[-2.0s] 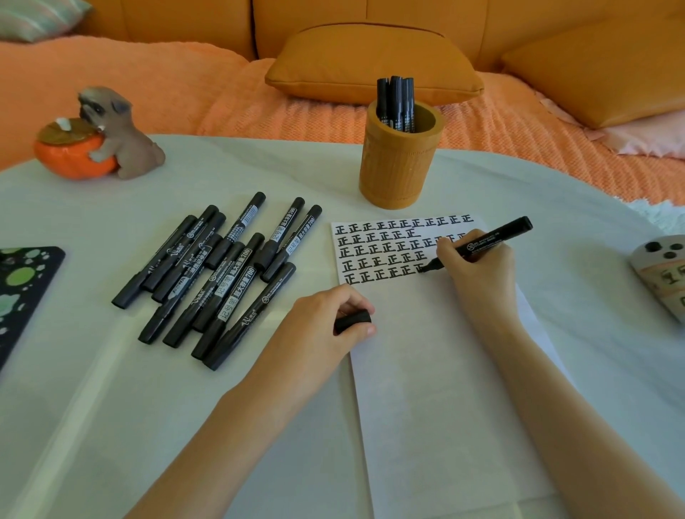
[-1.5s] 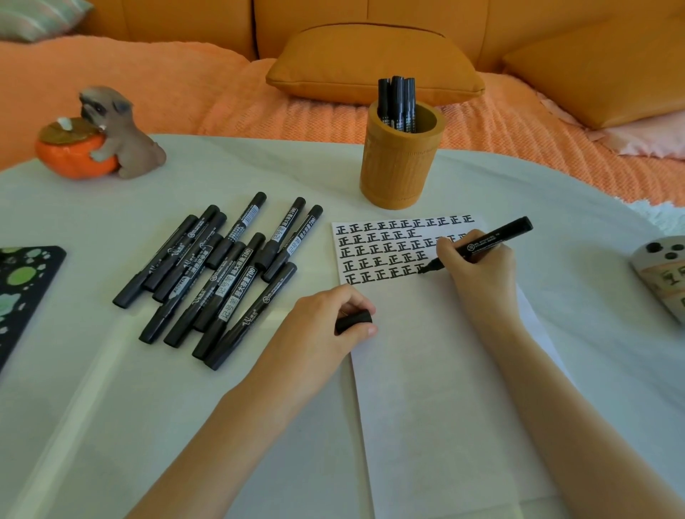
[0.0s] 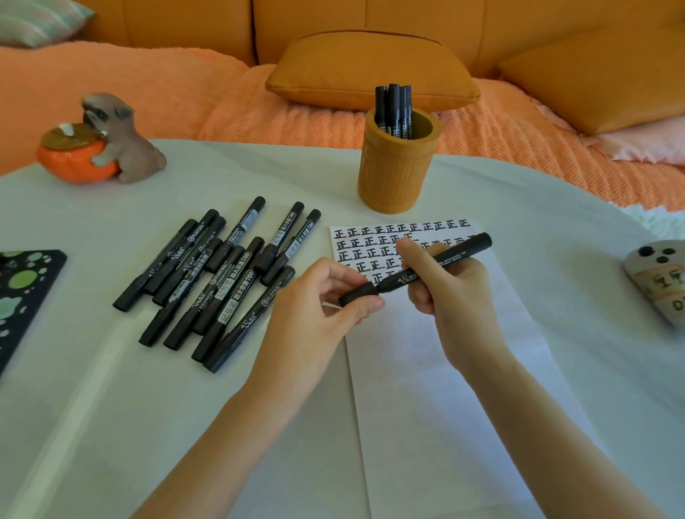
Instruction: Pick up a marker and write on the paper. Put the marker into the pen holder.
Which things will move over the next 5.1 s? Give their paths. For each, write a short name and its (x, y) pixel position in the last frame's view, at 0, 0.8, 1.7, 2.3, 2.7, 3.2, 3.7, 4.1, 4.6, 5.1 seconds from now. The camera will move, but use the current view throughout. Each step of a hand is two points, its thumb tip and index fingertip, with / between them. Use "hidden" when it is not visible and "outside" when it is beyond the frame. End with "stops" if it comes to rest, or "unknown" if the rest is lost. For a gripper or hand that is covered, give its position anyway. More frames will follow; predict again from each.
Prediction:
black marker: (426, 265) (407, 273) (389, 220) (456, 68) (416, 99) (407, 109) (412, 113) stops
black marker: (250, 319) (250, 319) (250, 319) (250, 319) (252, 313) (284, 294) (309, 267) (353, 263) (378, 265) (391, 272)
left hand: (384, 301)/(367, 284) (382, 300)/(387, 283) (315, 247)/(335, 285) (284, 294)/(290, 264) (284, 295)/(295, 268) (298, 288)/(311, 261) (323, 273)/(309, 242) (355, 283)/(338, 261) (366, 282)/(373, 285) (377, 288)/(372, 285)
right hand: (402, 241)/(413, 274) (387, 255)/(404, 292) (383, 240)/(392, 233) (455, 75)/(510, 14) (417, 103)/(431, 50) (401, 121)/(410, 87) (361, 185)/(357, 207) (375, 234)/(359, 252) (378, 243)/(384, 270) (373, 255)/(393, 265)

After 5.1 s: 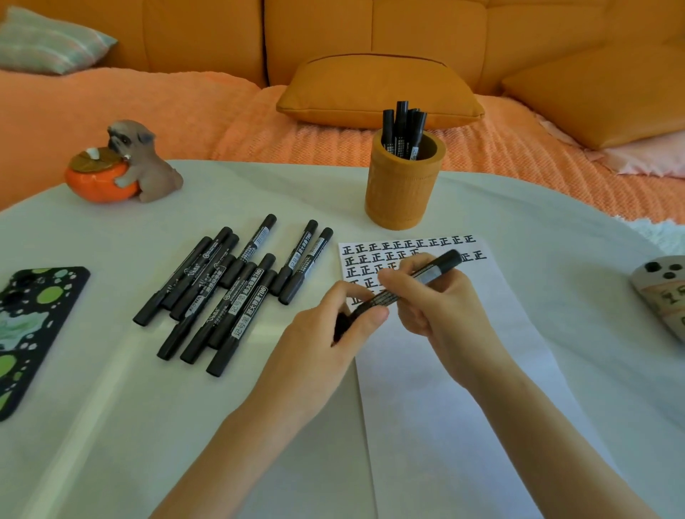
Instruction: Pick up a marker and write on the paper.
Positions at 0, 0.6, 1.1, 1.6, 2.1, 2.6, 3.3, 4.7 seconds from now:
black marker: (398, 290) (491, 261) (493, 265) stops
left hand: (385, 306)/(380, 302) (373, 337)/(378, 324) (374, 343)/(381, 331) stops
right hand: (381, 273)/(401, 283) (456, 246)/(467, 280) (461, 253)/(473, 276) (460, 255)/(473, 277) (464, 255)/(476, 278) (467, 261)/(474, 279) (466, 258)/(475, 276) (464, 261)/(475, 282)

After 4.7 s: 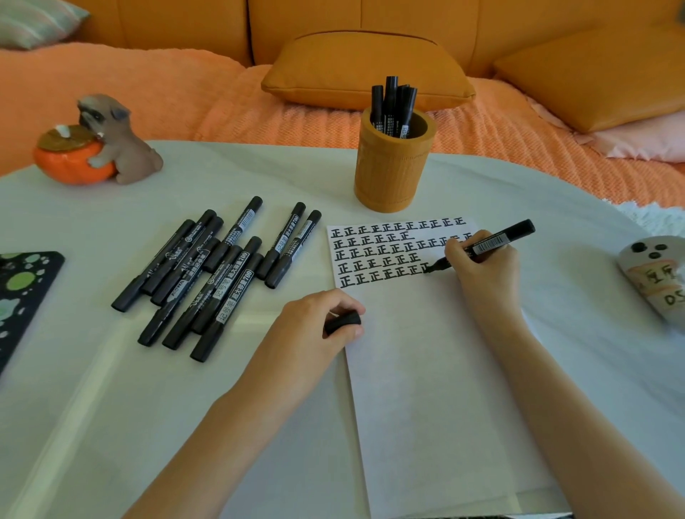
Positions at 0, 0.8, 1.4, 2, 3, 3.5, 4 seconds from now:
black marker: (479, 247) (498, 240) (425, 258) (403, 272) (360, 265) (429, 151) (444, 65)
black marker: (293, 248) (293, 248) (293, 248) (293, 248) (293, 248) (293, 248) (297, 233)
left hand: (362, 325)/(371, 314) (365, 322)/(375, 308) (372, 299)/(358, 282) (377, 300)/(364, 292) (350, 262)/(349, 265) (313, 265)/(319, 256) (293, 277)/(292, 250)
right hand: (453, 242)/(464, 263) (465, 231)/(476, 247) (395, 244)/(410, 270) (393, 250)/(401, 284) (369, 269)/(363, 249) (424, 146)/(447, 122) (448, 66)/(491, 1)

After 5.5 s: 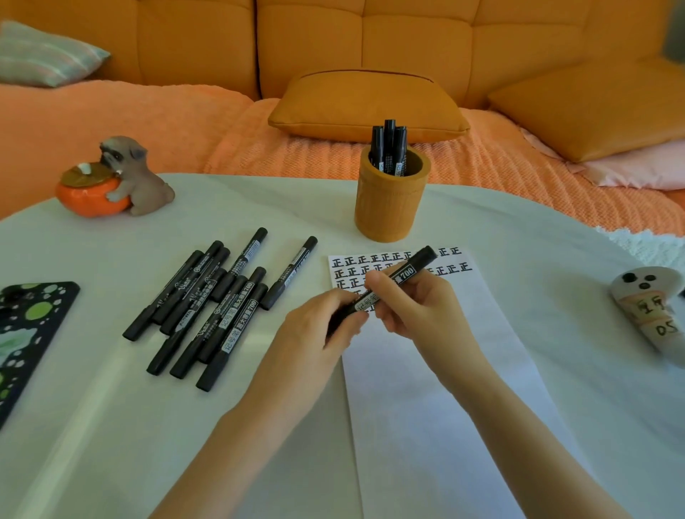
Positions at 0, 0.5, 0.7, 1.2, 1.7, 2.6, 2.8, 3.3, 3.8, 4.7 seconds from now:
black marker: (383, 288) (387, 298) (386, 301) (475, 270) (488, 276) stops
left hand: (367, 312)/(367, 304) (374, 309)/(377, 321) (376, 305)/(384, 322) (353, 317)/(367, 308) (372, 355)/(371, 342) stops
right hand: (372, 271)/(374, 297) (372, 279)/(380, 313) (374, 278)/(375, 313) (447, 244)/(460, 272) (456, 258)/(466, 289) (453, 267)/(463, 288) (458, 265)/(464, 285) stops

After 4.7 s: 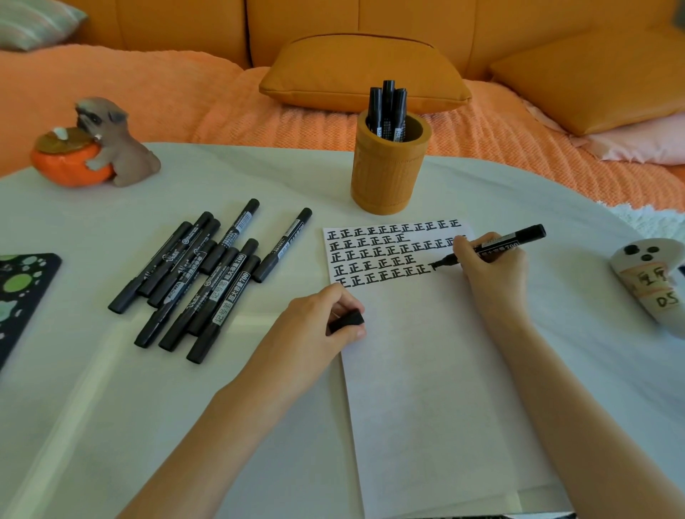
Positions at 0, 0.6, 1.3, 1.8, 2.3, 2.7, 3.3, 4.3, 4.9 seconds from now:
black marker: (488, 246) (488, 248) (488, 247) (496, 247) (477, 239) (422, 261) (409, 271) (359, 261) (443, 76)
left hand: (365, 326)/(364, 312) (366, 325)/(366, 312) (365, 327)/(365, 312) (366, 327)/(366, 312) (370, 306)/(374, 287) (378, 305)/(363, 286) (380, 303)/(374, 295) (334, 227)/(347, 282) (284, 274)/(290, 255)
right hand: (459, 240)/(465, 262) (459, 243)/(466, 261) (461, 245)/(468, 263) (468, 245)/(473, 263) (449, 213)/(451, 242) (399, 241)/(411, 263) (391, 262)/(406, 291) (350, 266)/(356, 256) (447, 73)/(505, 17)

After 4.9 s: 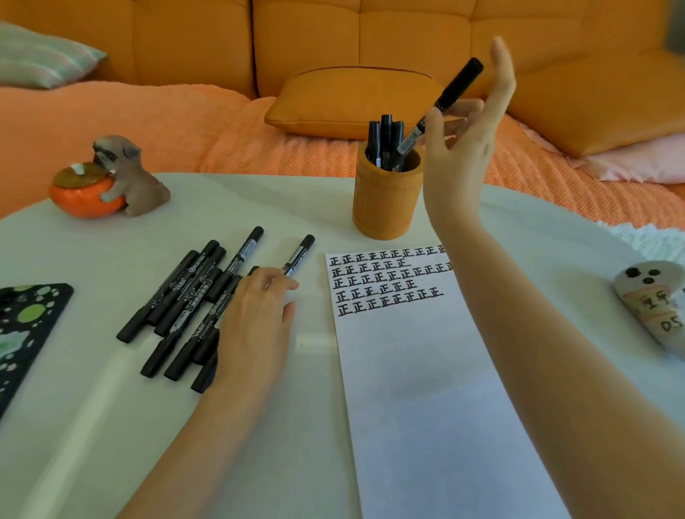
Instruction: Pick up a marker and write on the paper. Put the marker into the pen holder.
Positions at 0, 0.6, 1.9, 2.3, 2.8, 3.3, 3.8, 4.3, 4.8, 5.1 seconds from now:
black marker: (437, 113) (407, 148) stops
black marker: (292, 263) (293, 273) (386, 295) (384, 297) (389, 294) (458, 262) (500, 267) stops
left hand: (287, 301)/(293, 282) (280, 293)/(284, 272) (368, 309)/(364, 322) (368, 308)/(369, 332) (377, 309)/(374, 332) (362, 320)/(362, 307) (369, 354)/(365, 341) stops
right hand: (440, 111)/(493, 60) (395, 161)/(406, 111) (379, 270)/(378, 308) (379, 270)/(379, 308) (385, 264)/(379, 295) (452, 238)/(440, 258) (462, 249)/(471, 271) (471, 261)/(481, 282) (468, 261)/(476, 281) (474, 260)/(481, 281)

